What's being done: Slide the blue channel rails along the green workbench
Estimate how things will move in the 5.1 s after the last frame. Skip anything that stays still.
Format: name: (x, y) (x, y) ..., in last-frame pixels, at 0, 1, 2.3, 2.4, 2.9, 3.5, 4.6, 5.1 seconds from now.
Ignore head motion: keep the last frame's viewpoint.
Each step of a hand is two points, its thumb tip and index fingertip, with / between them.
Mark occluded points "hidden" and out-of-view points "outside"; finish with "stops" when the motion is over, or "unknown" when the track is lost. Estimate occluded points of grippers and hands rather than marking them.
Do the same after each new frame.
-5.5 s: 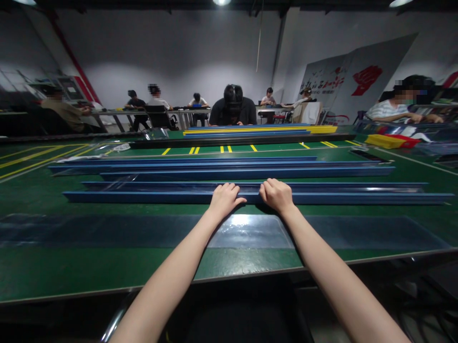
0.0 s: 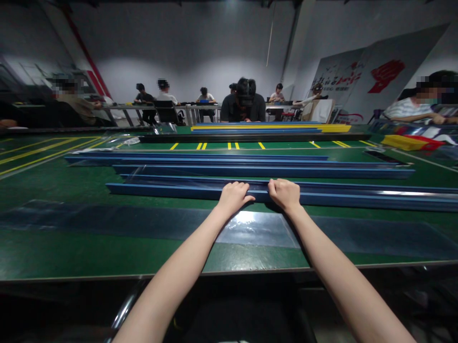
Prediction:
long blue channel rail: (293, 195) (303, 196) (304, 195) (303, 195) (304, 195) (304, 195) (320, 195) (320, 195)
right hand: (271, 181)/(273, 190) (291, 181)/(292, 187) (290, 181)/(291, 188) (290, 181)/(291, 188) (290, 181)/(290, 188) (268, 182)/(270, 189) (291, 181)/(291, 187) (291, 181)/(291, 187)

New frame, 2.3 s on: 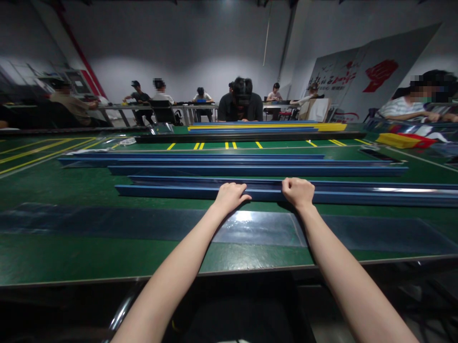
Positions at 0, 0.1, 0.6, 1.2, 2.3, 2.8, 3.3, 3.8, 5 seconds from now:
long blue channel rail: (301, 193) (300, 193) (301, 194) (300, 193) (316, 194) stops
right hand: (287, 180)/(288, 187) (287, 180)/(288, 187) (287, 179)/(288, 187) (265, 181)/(267, 188) (288, 180)/(289, 185) stops

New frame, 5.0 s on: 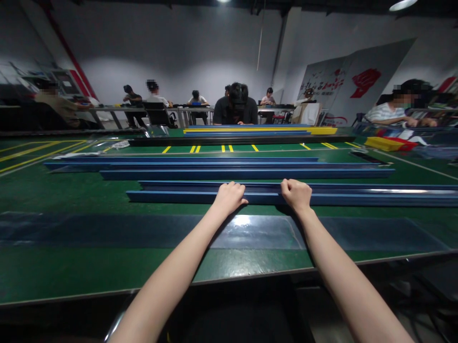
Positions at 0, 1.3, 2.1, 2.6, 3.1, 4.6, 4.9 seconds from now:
long blue channel rail: (313, 195) (302, 195) (300, 195) (301, 195) (304, 197) (297, 197) (296, 197)
left hand: (246, 203)/(240, 194) (221, 201)/(219, 195) (210, 198)/(207, 194) (207, 197)/(198, 195) (209, 200)/(202, 196) (207, 201)/(199, 198) (206, 201)/(196, 199)
right hand: (285, 181)/(285, 191) (266, 185)/(273, 193) (221, 201)/(228, 196) (222, 198)/(229, 199) (237, 199)/(244, 202) (227, 200)/(231, 197) (227, 200)/(230, 196)

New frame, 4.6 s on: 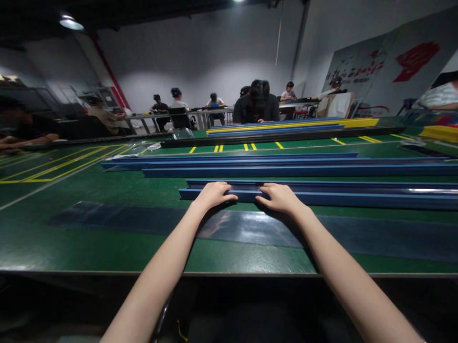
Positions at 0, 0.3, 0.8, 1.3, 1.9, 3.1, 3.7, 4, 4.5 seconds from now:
long blue channel rail: (338, 195) (337, 195) (335, 196) (334, 194) (334, 195) (332, 195) (327, 196) stops
left hand: (237, 198)/(229, 195) (236, 197)/(226, 195) (236, 196)/(226, 195) (237, 197)/(230, 195) (236, 196)/(226, 193) (230, 198)/(221, 194) (230, 199)/(220, 197) (230, 198)/(220, 197) (222, 183)/(217, 193)
right hand: (257, 197)/(259, 194) (257, 197)/(259, 194) (257, 197)/(259, 194) (256, 195)/(259, 195) (256, 195)/(260, 196) (272, 195)/(280, 202) (259, 193)/(262, 192) (252, 197)/(255, 195) (253, 197)/(257, 197)

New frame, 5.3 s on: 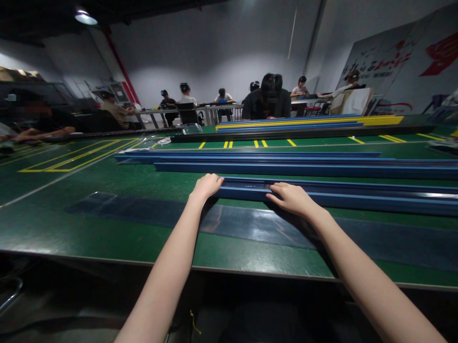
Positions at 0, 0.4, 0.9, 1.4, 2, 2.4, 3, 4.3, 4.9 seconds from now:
long blue channel rail: (349, 196) (349, 196) (349, 196) (353, 196) (376, 198) (388, 199) (370, 197) (307, 188) (307, 187)
left hand: (223, 178)/(220, 186) (222, 179)/(217, 184) (215, 177)/(211, 181) (225, 179)/(222, 186) (264, 184)/(257, 194) (302, 198)/(293, 195) (271, 193)/(266, 192) (259, 187)/(258, 187) (257, 186)/(255, 187)
right hand: (268, 195)/(270, 194) (268, 195)/(270, 194) (268, 195)/(270, 195) (269, 195)/(270, 195) (287, 196)/(285, 195) (318, 197)/(322, 199) (306, 198)/(310, 196) (304, 193)/(307, 190) (322, 190)/(329, 183)

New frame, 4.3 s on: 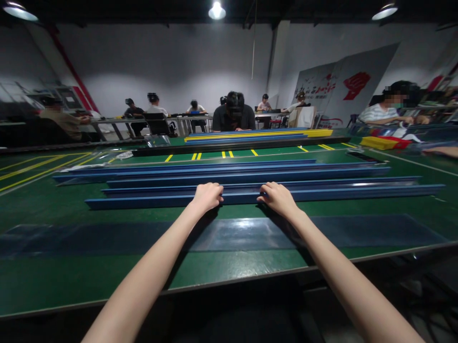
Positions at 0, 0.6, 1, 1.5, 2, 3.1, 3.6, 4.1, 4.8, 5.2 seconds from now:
long blue channel rail: (260, 194) (261, 193) (258, 193) (251, 190) (264, 186) (254, 177) stops
left hand: (221, 198)/(220, 198) (219, 196)/(217, 197) (220, 197)/(217, 196) (219, 182)/(216, 178) (215, 178)/(210, 179) (208, 171)/(207, 173) (208, 170)/(207, 172) (210, 169)/(207, 172) (212, 171)/(209, 174) (213, 162)/(213, 163)
right hand: (259, 198)/(262, 195) (273, 194)/(278, 187) (273, 194)/(276, 177) (270, 190)/(270, 175) (266, 175)/(269, 176) (256, 168)/(259, 169) (258, 165)/(259, 169) (261, 166)/(260, 168) (263, 169)/(263, 170) (262, 161)/(263, 165)

